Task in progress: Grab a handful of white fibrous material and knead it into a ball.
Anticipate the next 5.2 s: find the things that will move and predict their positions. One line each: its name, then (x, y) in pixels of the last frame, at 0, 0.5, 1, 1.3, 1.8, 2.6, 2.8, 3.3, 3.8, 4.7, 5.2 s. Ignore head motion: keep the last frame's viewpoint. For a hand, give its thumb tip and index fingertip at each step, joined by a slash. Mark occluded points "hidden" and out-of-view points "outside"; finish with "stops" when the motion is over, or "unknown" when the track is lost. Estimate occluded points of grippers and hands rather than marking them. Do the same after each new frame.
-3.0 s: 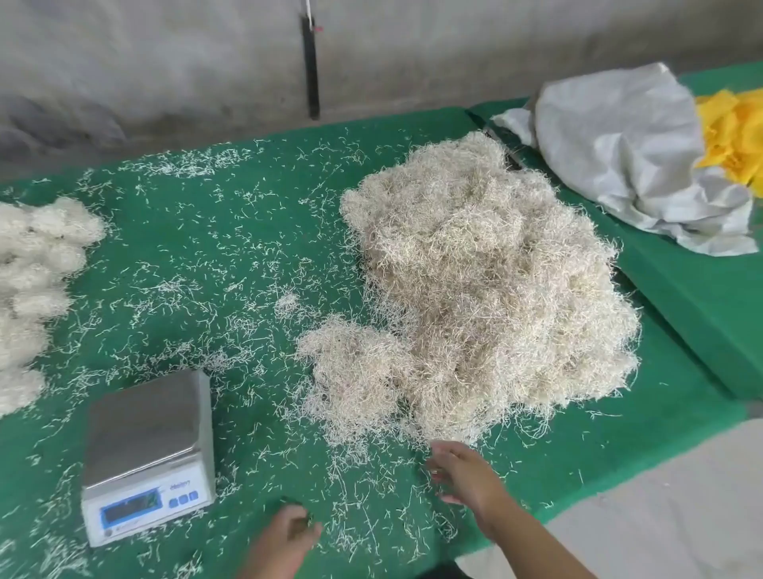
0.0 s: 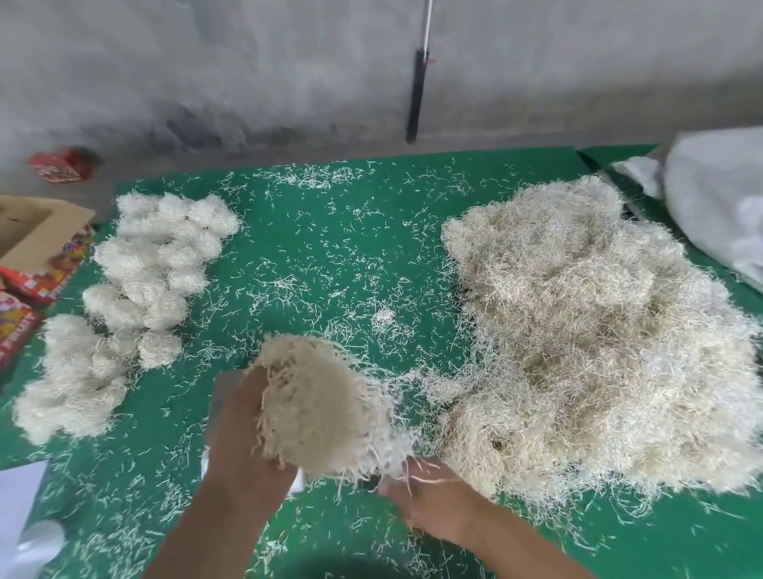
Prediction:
white fiber ball: hidden (363, 377) (379, 379) (340, 376) (325, 389) (292, 442) (270, 454) (315, 437) (245, 399) (252, 403) (252, 403)
right hand: (382, 492)/(389, 489) (376, 332)/(345, 329) (389, 384)/(376, 385) (336, 376)/(312, 385) (322, 358)/(292, 362) (306, 408)/(271, 435) (247, 456)/(277, 447) (308, 460)/(329, 418) (239, 409)/(259, 372) (311, 439)/(317, 419) (395, 427)/(401, 403)

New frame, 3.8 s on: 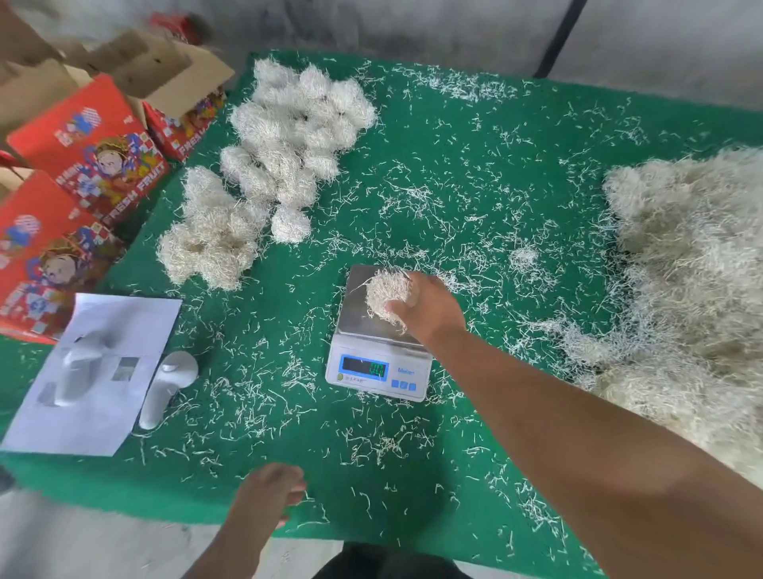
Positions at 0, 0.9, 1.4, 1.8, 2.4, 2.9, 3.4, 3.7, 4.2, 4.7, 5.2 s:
white fiber ball: (390, 295) (395, 300) (395, 300) (395, 300) (388, 300) (452, 355) (504, 381) (518, 373) (348, 421) (388, 311) (390, 305)
small white fiber tuft: hidden hidden hidden hidden hidden hidden (571, 400) (581, 368) (704, 350) hidden hidden
left hand: (297, 479)/(301, 485) (316, 483)/(323, 487) (300, 506)/(305, 510) (311, 498)/(316, 501) (295, 503)/(303, 503) (504, 367)/(456, 302) (572, 395)/(502, 341) (578, 386)/(497, 323) (361, 449)/(355, 433) (386, 345)/(384, 290) (395, 294)/(361, 283)
right hand: (388, 302)/(409, 271) (460, 354)/(465, 336) (534, 371)/(541, 348) (470, 330)/(476, 308) (400, 318)/(404, 281) (451, 402)/(464, 322) (590, 399)/(592, 408) (603, 363)/(596, 367) (749, 361)/(751, 358) (573, 406)/(555, 406) (562, 501)/(550, 501)

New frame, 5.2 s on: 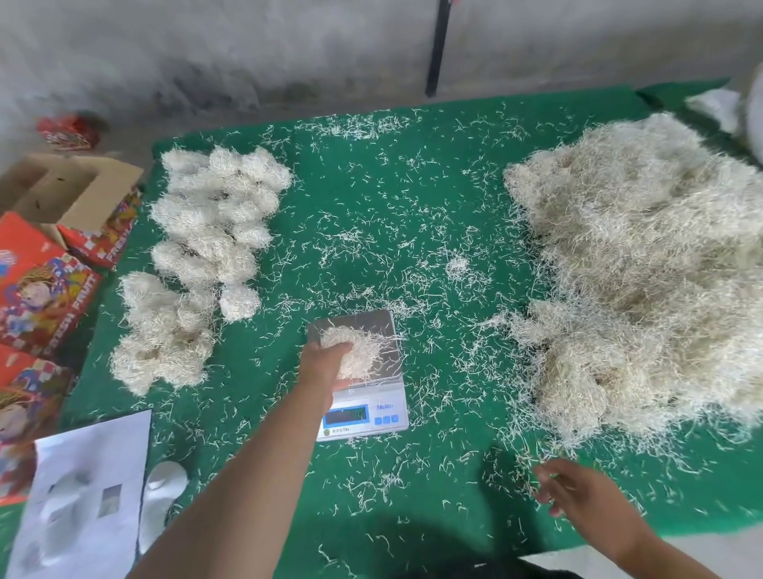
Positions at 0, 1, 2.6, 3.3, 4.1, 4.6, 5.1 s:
white fiber ball: (352, 352) (351, 351) (382, 349) (458, 350) (574, 294) (600, 264) (522, 288)
left hand: (352, 343)/(320, 340) (251, 409)/(261, 413) (389, 361)/(382, 333) (453, 302)/(457, 318) (638, 257)/(585, 212) (572, 170)/(575, 238) (489, 266)/(513, 230)
right hand: (543, 479)/(534, 482) (550, 486)/(544, 491) (582, 553)/(579, 562) (462, 304)/(453, 275) (538, 242)/(524, 245) (623, 192)/(518, 236) (531, 276)/(499, 256)

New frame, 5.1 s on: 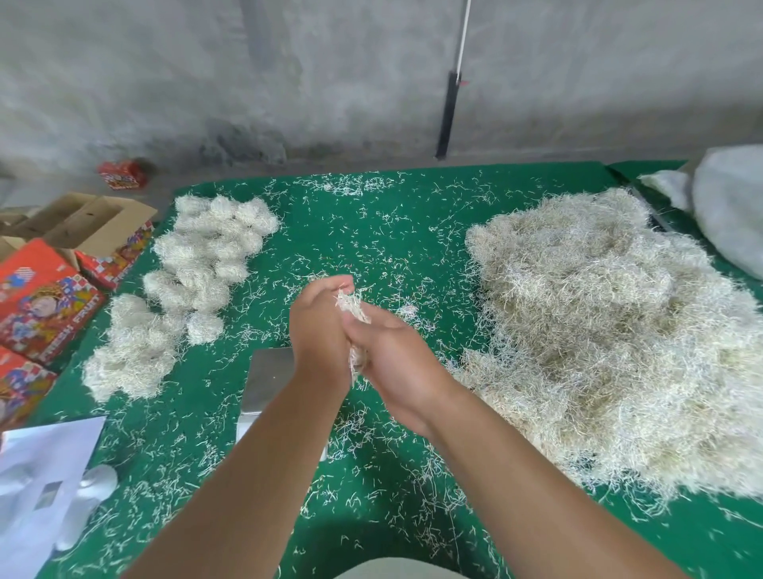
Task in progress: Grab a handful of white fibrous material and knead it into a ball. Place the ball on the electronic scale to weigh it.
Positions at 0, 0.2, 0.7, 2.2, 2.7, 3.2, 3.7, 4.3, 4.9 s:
white fiber ball: (353, 325) (352, 345) (278, 381) (282, 375) (289, 374) (280, 319) (271, 282) (264, 249) (264, 249)
left hand: (338, 305)/(356, 278) (341, 293)/(349, 290) (283, 396)/(265, 369) (224, 409)/(209, 387) (294, 406)/(284, 351) (281, 332)/(269, 303) unknown
right hand: (344, 314)/(347, 298) (358, 332)/(367, 320) (332, 392)/(337, 392) (300, 466)/(300, 471) (336, 478)/(341, 496) (358, 377)/(380, 357) unknown

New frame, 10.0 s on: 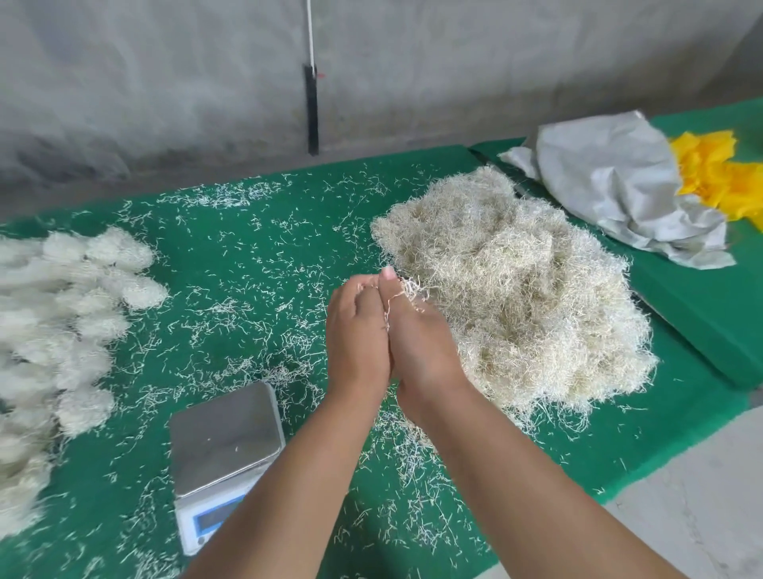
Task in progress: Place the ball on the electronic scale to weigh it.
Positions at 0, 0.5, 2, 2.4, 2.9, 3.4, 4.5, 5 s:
white fiber ball: (399, 304) (365, 193) (402, 131) (411, 95) (372, 206) (313, 394) (211, 426) (211, 426)
left hand: (371, 283)/(392, 285) (385, 169)/(370, 156) (471, 74)/(458, 34) (504, 19)/(472, 23) (373, 149)/(387, 142) (330, 407)/(298, 367) (146, 477)/(139, 457) (143, 495)/(134, 476)
right hand: (380, 272)/(359, 308) (368, 151)/(315, 181) (411, 91)/(396, 109) (459, 20)/(391, 39) (389, 194)/(388, 204) (336, 393)/(344, 370) (341, 472)/(343, 469) (325, 476)/(327, 476)

